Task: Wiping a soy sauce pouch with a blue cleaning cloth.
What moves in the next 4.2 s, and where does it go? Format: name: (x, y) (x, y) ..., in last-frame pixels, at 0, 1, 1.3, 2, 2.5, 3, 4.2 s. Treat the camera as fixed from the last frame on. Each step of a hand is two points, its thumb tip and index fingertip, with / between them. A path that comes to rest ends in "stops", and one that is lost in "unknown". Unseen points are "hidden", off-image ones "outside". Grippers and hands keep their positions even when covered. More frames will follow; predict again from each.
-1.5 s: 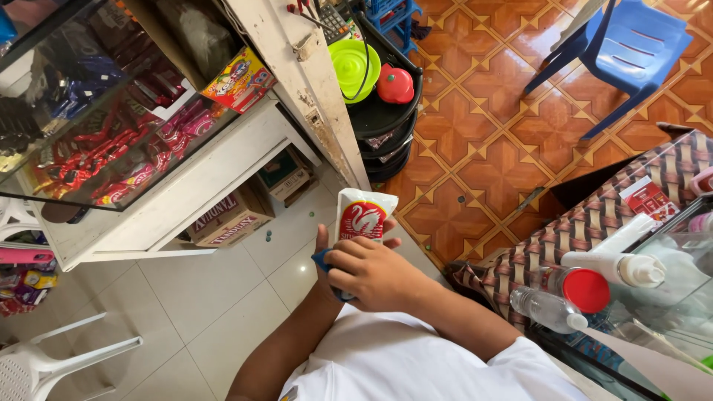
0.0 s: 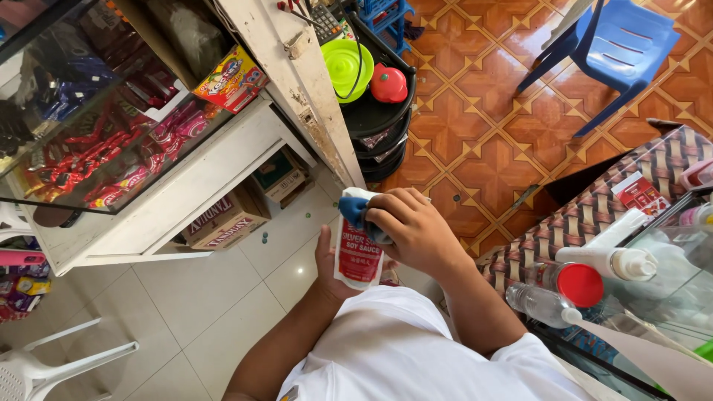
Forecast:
red and white soy sauce pouch: (360, 243) (340, 240) (302, 261) (120, 361) outside outside (206, 273)
blue cleaning cloth: (359, 214) (388, 216) (343, 213) outside outside outside (178, 303)
left hand: (321, 224)/(367, 216) (311, 249)/(360, 234) (274, 274)/(324, 252) (79, 376)/(125, 332) outside/(36, 397) outside (210, 322)/(208, 283)
right hand: (364, 231)/(367, 214) (357, 223)/(363, 203) (320, 225)/(331, 209) outside outside outside (180, 311)/(170, 276)

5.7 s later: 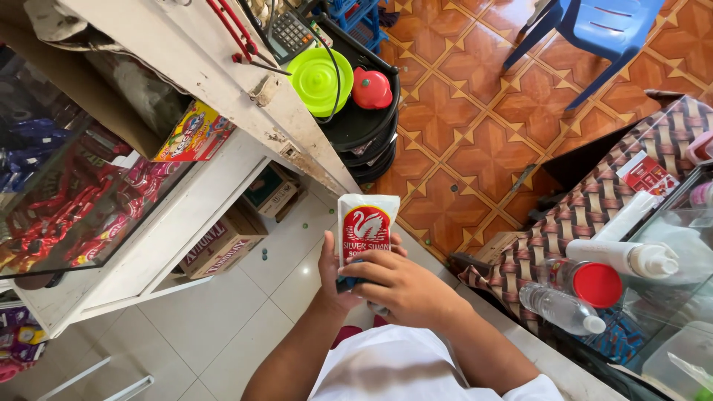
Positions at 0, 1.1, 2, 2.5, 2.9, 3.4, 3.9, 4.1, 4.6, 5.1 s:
red and white soy sauce pouch: (367, 238) (364, 251) (352, 267) (295, 298) (233, 364) outside outside outside outside outside
blue cleaning cloth: (352, 283) (353, 307) (333, 344) outside outside outside outside outside outside outside
left hand: (324, 232)/(385, 226) (319, 242)/(381, 225) (301, 248)/(374, 238) (240, 302)/(309, 257) (200, 380)/(225, 345) outside outside outside outside outside
right hand: (369, 304)/(357, 291) (366, 327)/(354, 320) (351, 364)/(340, 347) outside outside outside outside outside outside outside

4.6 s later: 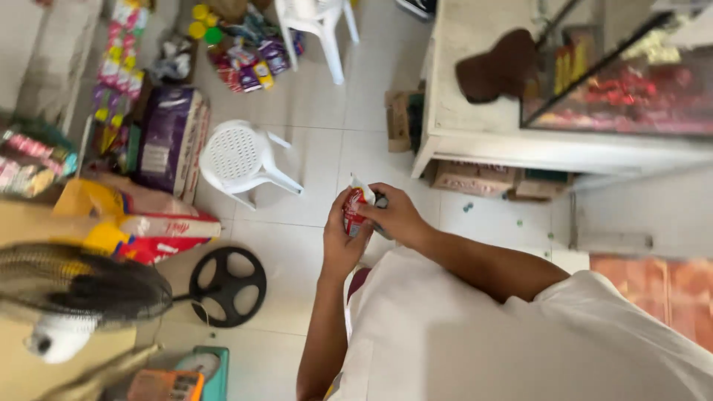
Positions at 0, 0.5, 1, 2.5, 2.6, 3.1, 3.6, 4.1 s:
red and white soy sauce pouch: (355, 208) (373, 226) (345, 218) (279, 42) (269, 29) outside outside outside
blue cleaning cloth: (380, 205) (393, 223) (342, 193) outside outside outside hidden hidden
left hand: (374, 222)/(350, 187) (370, 250)/(376, 221) (354, 246)/(355, 215) (288, 50)/(281, 44) (277, 39)/(270, 31) outside outside outside
right hand: (352, 211)/(359, 196) (373, 227)/(381, 208) (349, 228)/(354, 189) (449, 38)/(475, 20) (446, 29)/outside (242, 2)/outside outside outside

